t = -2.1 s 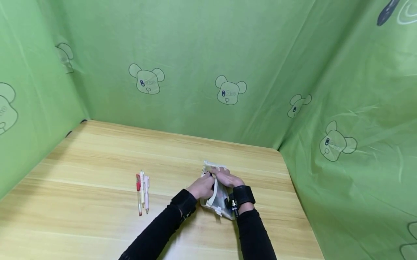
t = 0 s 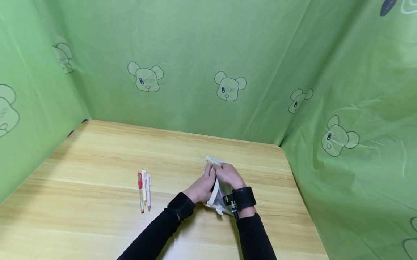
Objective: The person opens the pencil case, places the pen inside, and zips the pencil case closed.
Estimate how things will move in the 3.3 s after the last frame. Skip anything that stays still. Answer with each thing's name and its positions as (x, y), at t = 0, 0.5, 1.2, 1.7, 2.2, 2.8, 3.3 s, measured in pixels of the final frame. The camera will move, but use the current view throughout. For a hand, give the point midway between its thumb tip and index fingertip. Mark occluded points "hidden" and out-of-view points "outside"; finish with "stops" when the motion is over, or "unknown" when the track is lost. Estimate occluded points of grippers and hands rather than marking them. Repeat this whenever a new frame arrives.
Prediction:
left hand: (220, 182) (218, 186) (219, 191) (216, 188) (213, 191) (213, 188) (209, 186)
right hand: (217, 168) (220, 170) (221, 171) (220, 175) stops

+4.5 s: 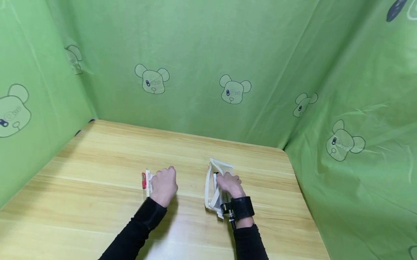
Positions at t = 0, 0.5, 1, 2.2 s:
left hand: (173, 181) (162, 181) (161, 183) (163, 190)

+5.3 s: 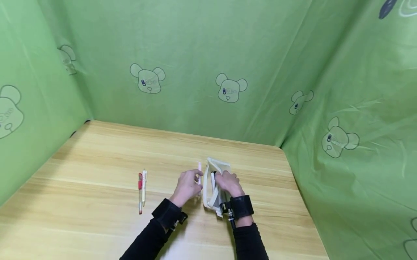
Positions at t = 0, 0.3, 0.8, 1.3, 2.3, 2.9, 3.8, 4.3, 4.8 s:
pale pink pen: (199, 181) (207, 182) (212, 185) (212, 185) (214, 184) hidden hidden hidden hidden
left hand: (204, 182) (210, 185) (214, 188) (217, 189) (218, 189) (220, 192) unknown

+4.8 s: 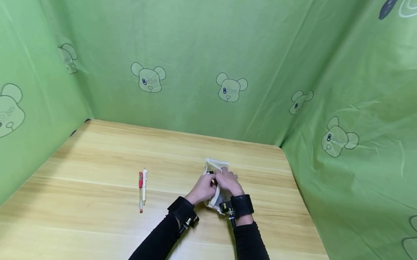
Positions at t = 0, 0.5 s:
left hand: (219, 186) (213, 178)

